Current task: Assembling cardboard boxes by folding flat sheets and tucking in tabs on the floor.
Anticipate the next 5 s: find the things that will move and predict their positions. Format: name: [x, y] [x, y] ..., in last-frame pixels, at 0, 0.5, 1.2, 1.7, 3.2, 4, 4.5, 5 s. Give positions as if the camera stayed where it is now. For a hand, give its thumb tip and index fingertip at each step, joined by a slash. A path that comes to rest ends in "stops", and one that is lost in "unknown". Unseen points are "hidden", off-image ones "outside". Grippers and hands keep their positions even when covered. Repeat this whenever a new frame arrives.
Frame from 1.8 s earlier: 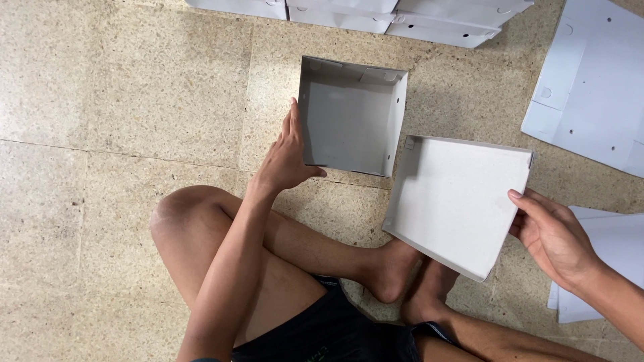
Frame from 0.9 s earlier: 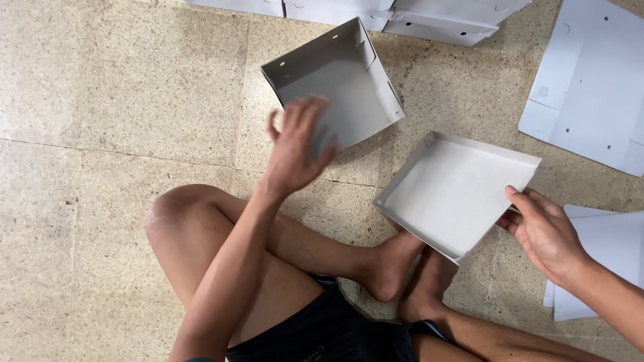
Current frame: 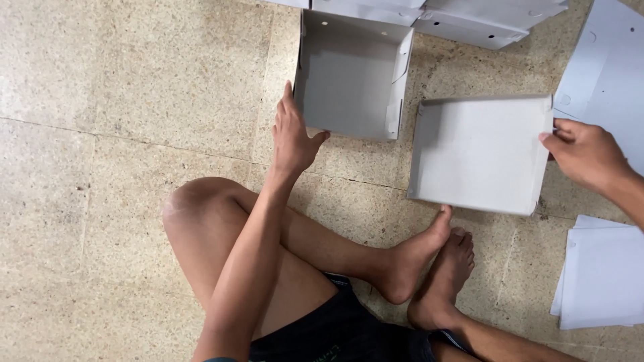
deep white cardboard box base: [352, 78] [356, 79] [356, 76] [356, 75] [327, 98] [347, 90] [349, 84] [346, 77]
shallow white cardboard box lid: [481, 154] [456, 149] stops
left hand: [326, 136]/[285, 83] [320, 142]/[289, 89] [323, 123]/[309, 96] [321, 124]/[309, 100] [291, 125]/[272, 106] [326, 138]/[304, 98] [314, 132]/[274, 109] [322, 118]/[297, 116]
right hand: [545, 147]/[552, 125] [416, 144]/[429, 100] [369, 124]/[386, 103] [369, 126]/[390, 104] [387, 141]/[407, 109] [366, 134]/[385, 112] [362, 145]/[387, 118] [378, 147]/[401, 118]

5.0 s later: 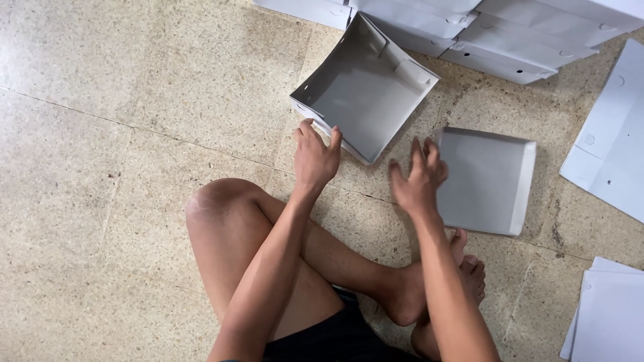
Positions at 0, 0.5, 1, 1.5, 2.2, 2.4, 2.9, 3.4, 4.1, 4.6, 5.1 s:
deep white cardboard box base: [364, 90] [354, 108] [367, 109] [372, 107] [375, 116] [382, 116] [381, 114] [385, 114] [387, 111] [370, 140] [381, 131]
shallow white cardboard box lid: [482, 182] [482, 182] [482, 182] [482, 182] [482, 182] [482, 182] [475, 163] [447, 93] [391, 25] [348, 88] [377, 117]
left hand: [337, 128]/[311, 123] [344, 170]/[308, 126] [334, 158]/[326, 135] [337, 159]/[323, 129] [324, 117]/[285, 97] [328, 125]/[306, 102] [327, 127]/[312, 103] [327, 136]/[324, 99] [346, 152]/[326, 103] [344, 147]/[325, 106] [330, 162]/[305, 97]
right hand: [388, 161]/[412, 135] [384, 159]/[421, 121] [384, 156]/[402, 132] [389, 161]/[414, 131] [535, 194]/[547, 189] [550, 176]/[552, 171] [539, 177]/[538, 173] [574, 110]/[598, 80] [442, 20]/outside [390, 118]/[396, 92] [356, 177]/[357, 156]

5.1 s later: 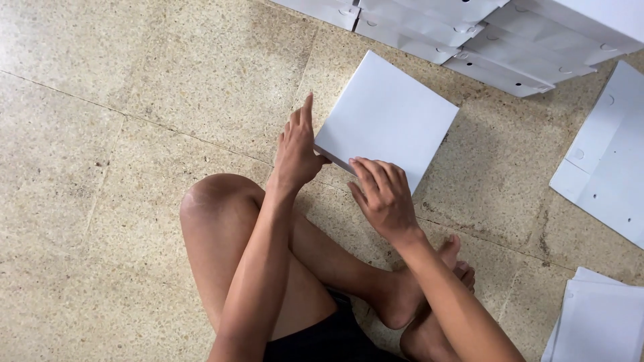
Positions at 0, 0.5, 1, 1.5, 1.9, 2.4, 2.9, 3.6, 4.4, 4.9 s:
deep white cardboard box base: [380, 136] [396, 138] [388, 125] [424, 91] [423, 89] [433, 105] [405, 112] [422, 102] [558, 69] outside
shallow white cardboard box lid: [387, 121] [400, 121] [390, 110] [392, 88] [393, 83] [393, 99] [374, 99] [371, 92] [440, 74] outside
left hand: [327, 163]/[307, 95] [360, 186]/[404, 147] [378, 170]/[398, 135] [398, 169]/[396, 122] [394, 165]/[391, 118] [351, 145]/[379, 122] [370, 167]/[358, 108] [375, 177]/[379, 114] [261, 109]/[269, 83] [282, 108]/[293, 96]
right hand: [352, 179]/[355, 159] [457, 170]/[449, 158] [468, 158]/[440, 140] [410, 164]/[418, 127] [402, 160]/[409, 131] [448, 158]/[431, 119] [397, 175]/[427, 121] [416, 181]/[430, 131] [588, 143]/[563, 127] outside

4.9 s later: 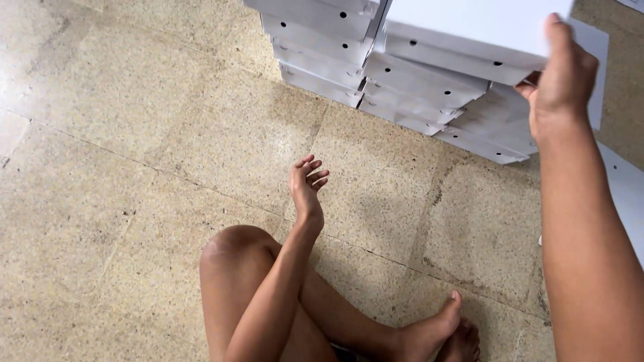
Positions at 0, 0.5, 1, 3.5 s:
deep white cardboard box base: [463, 48] [448, 44] [469, 49] [478, 44]
shallow white cardboard box lid: [478, 16] [457, 11] [497, 31] [493, 18]
left hand: [304, 166]/[312, 156] [309, 169]/[318, 159] [313, 172]/[321, 161] [316, 168]/[326, 155]
right hand: [564, 27]/[544, 27] [458, 59]/[476, 9] [361, 16]/[386, 20] [399, 36]/outside

